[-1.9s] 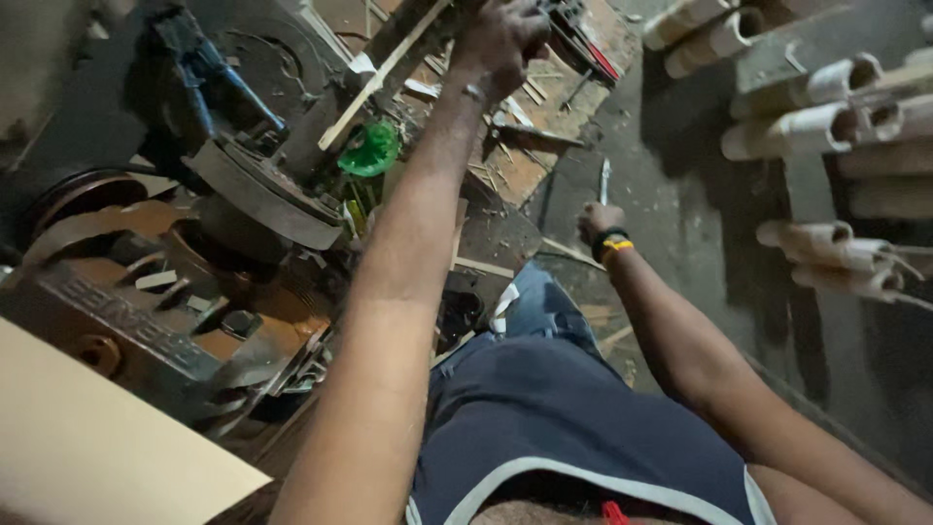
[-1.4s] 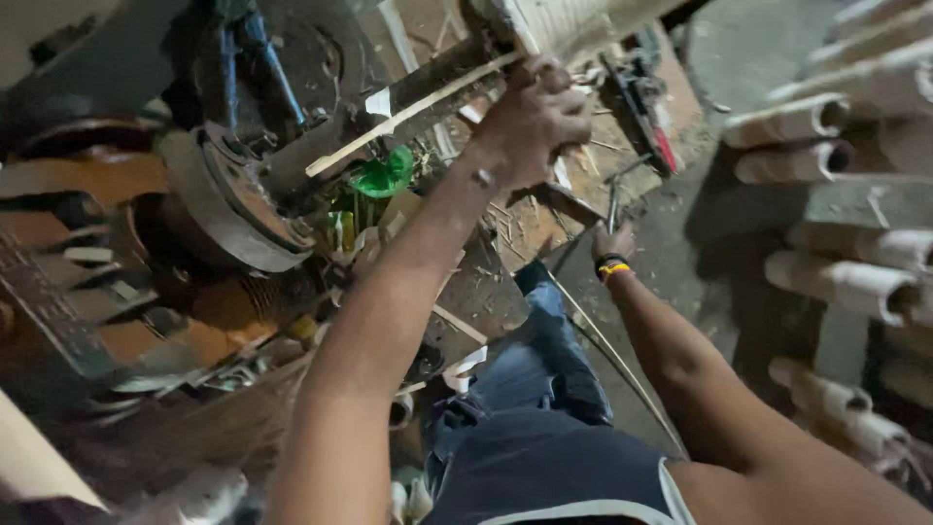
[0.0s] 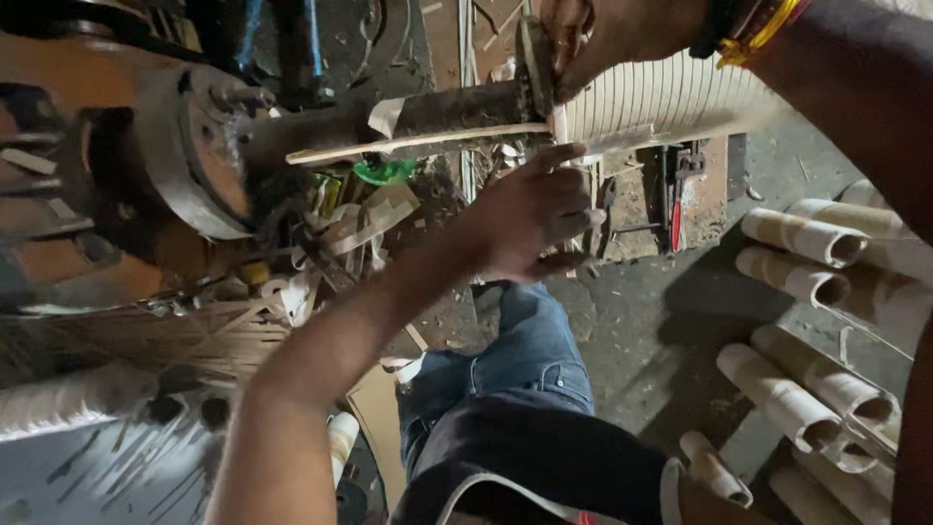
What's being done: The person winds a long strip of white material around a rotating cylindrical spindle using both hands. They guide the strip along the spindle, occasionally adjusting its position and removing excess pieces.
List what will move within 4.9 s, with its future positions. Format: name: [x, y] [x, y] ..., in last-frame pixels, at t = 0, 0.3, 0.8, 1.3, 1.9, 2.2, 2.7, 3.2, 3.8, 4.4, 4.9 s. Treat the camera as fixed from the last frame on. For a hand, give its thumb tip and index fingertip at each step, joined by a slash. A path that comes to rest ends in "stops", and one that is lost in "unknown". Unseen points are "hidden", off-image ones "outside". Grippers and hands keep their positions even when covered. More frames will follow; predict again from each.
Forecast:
metal pliers: [606, 216] [606, 216] [606, 216] [606, 216] [606, 216] [608, 234] [611, 261] [613, 285] [594, 271] [600, 278] [565, 282]
paper-covered strip end: [561, 134] [570, 158] [578, 153] [571, 150] [572, 152] [559, 190] [563, 181] [564, 189] [570, 187] [580, 195] [567, 186]
left hand: [581, 262]/[594, 218] [583, 198]/[541, 158] [589, 200]/[553, 141] [564, 208]/[556, 140] [553, 214]/[562, 147] [548, 227]/[539, 181] [551, 223]/[541, 221] [557, 226]/[545, 227] [554, 234]/[538, 226] [562, 240]/[547, 236] [539, 230]/[549, 200]
right hand: [561, 83]/[550, 48] [558, 75]/[539, 54] [584, 91]/[572, 63] [607, 75]/[578, 65] [678, 177]/[732, 112] [599, 233]/[639, 216] [597, 243]/[615, 229] [635, 343]/[613, 295] [607, 332]/[592, 299] [590, 334]/[586, 324] [550, 335]/[551, 282]

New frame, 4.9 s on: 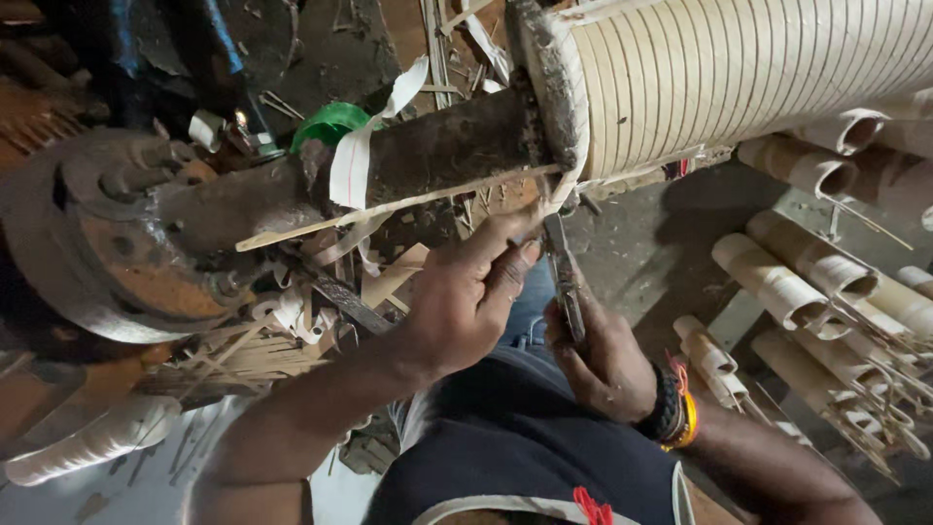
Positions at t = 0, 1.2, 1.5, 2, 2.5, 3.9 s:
metal pliers: [563, 274] [507, 250] [536, 225] [517, 234] [523, 241] [489, 191]
paper-covered strip end: [560, 195] [523, 173] [512, 168] [517, 178] [512, 171] [494, 132]
left hand: [531, 255]/[539, 215] [489, 229]/[509, 195] [480, 230]/[505, 196] [458, 219]/[498, 190] [437, 219]/[489, 184] [418, 176]/[470, 150]
right hand: [553, 342]/[547, 279] [484, 323]/[488, 276] [492, 307]/[490, 284] [481, 298]/[497, 254] [480, 317]/[475, 286] [474, 281]/[491, 223]

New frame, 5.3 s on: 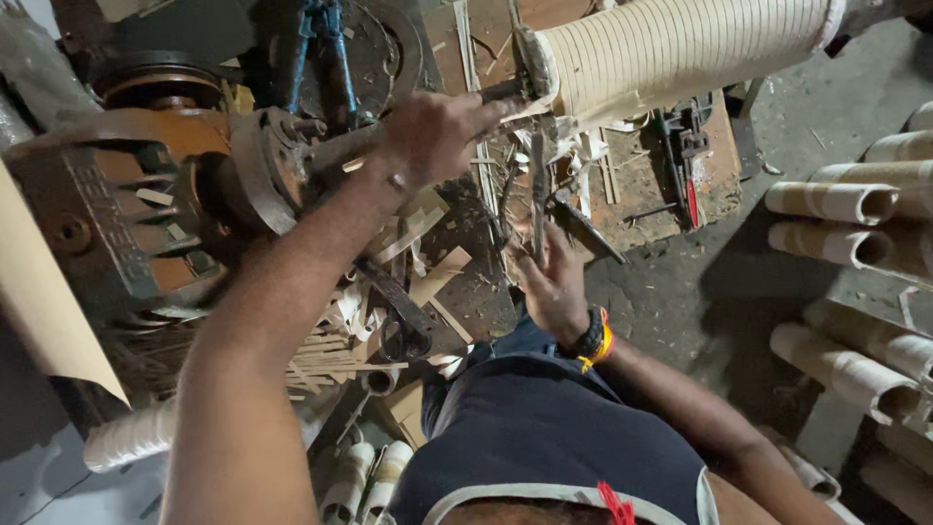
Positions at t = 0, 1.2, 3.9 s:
metal pliers: [538, 193] [621, 199] hidden
paper-covered strip end: [518, 111] [491, 111] [491, 111]
left hand: [470, 127]/[502, 108] [404, 273]/[375, 249] unknown
right hand: [517, 243]/[520, 218] [620, 230]/[653, 197] [895, 229]/[861, 143]

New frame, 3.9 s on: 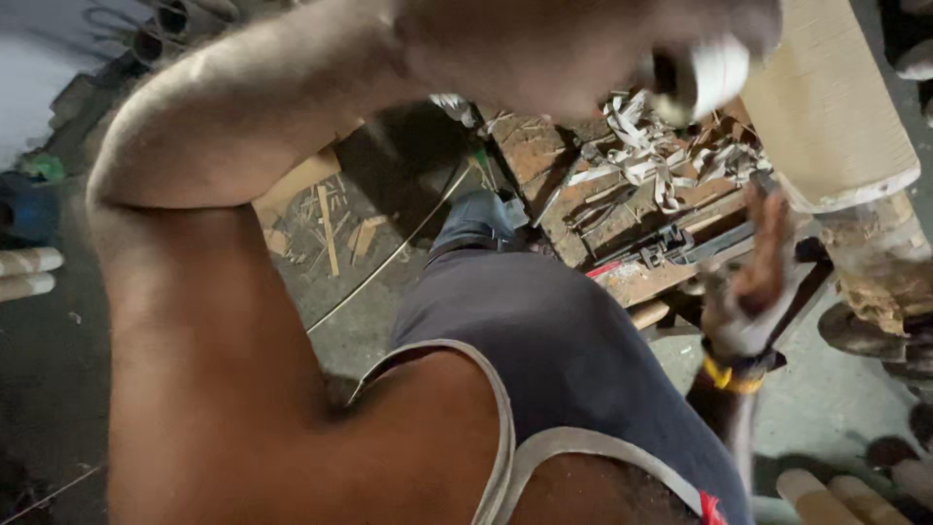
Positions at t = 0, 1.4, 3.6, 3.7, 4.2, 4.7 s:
roll of white tape: hidden outside hidden outside [704, 86] outside
right hand: [692, 253]/[771, 190] [662, 181]/[675, 132] [720, 179]/[745, 176] [700, 199]/[716, 200] [684, 166]/[687, 139] outside

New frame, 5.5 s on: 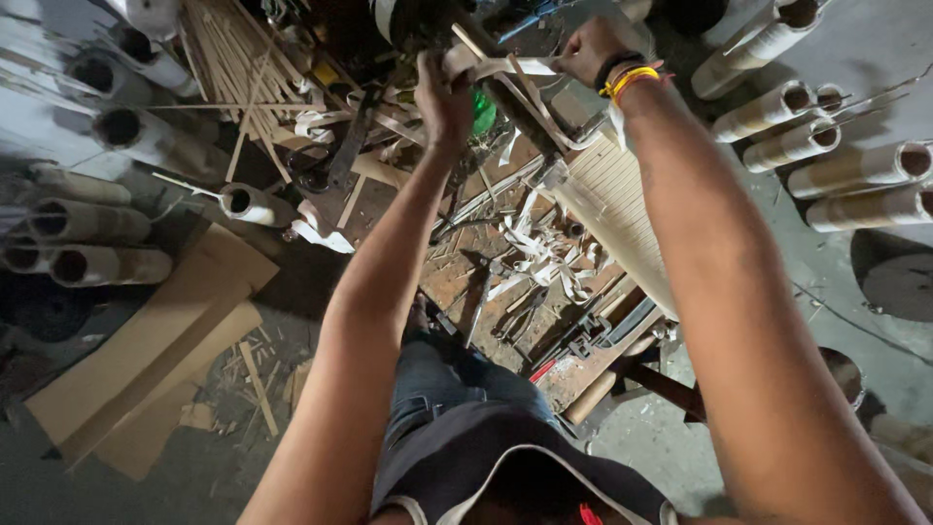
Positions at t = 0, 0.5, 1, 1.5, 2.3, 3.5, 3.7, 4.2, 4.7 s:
roll of white tape: [461, 63] [557, 180] [546, 206] [552, 221] [545, 222] [535, 277] [546, 272] [536, 71] [526, 142]
left hand: [466, 54]/[441, 41] [576, 180]/[547, 176] [563, 214]/[537, 203] [565, 222]/[551, 210] [555, 233]/[536, 212] [545, 287]/[530, 267] [549, 285]/[544, 255] [546, 88]/[537, 50] unknown
right hand: [555, 59]/[565, 55] [599, 141]/[610, 128] [595, 189]/[604, 195] [599, 232]/[608, 249] [593, 282]/[595, 283] [593, 297]/[598, 285] [597, 289]/[613, 259] [608, 162]/[602, 143] [607, 137]/[613, 134]

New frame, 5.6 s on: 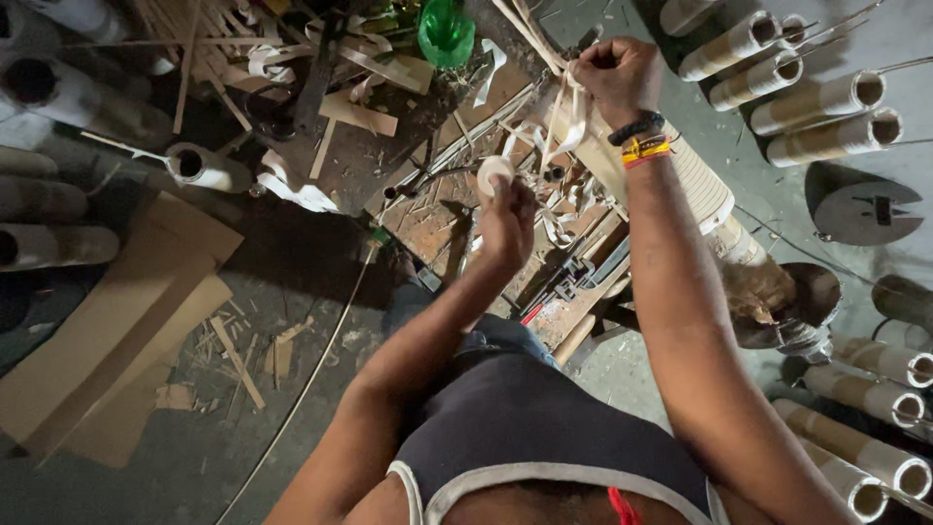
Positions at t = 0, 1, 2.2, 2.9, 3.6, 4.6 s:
roll of white tape: [496, 176] [476, 228] outside [400, 27] [492, 231] [457, 276]
left hand: [496, 179]/[506, 182] [472, 227]/[479, 224] outside [406, 17]/outside [506, 239]/[503, 225] [458, 280]/[461, 269]
right hand: [574, 60]/[582, 64] [563, 94]/[573, 96] [589, 38]/[587, 31] [582, 46]/[581, 40] [574, 66]/[573, 59] [566, 131]/[574, 139]

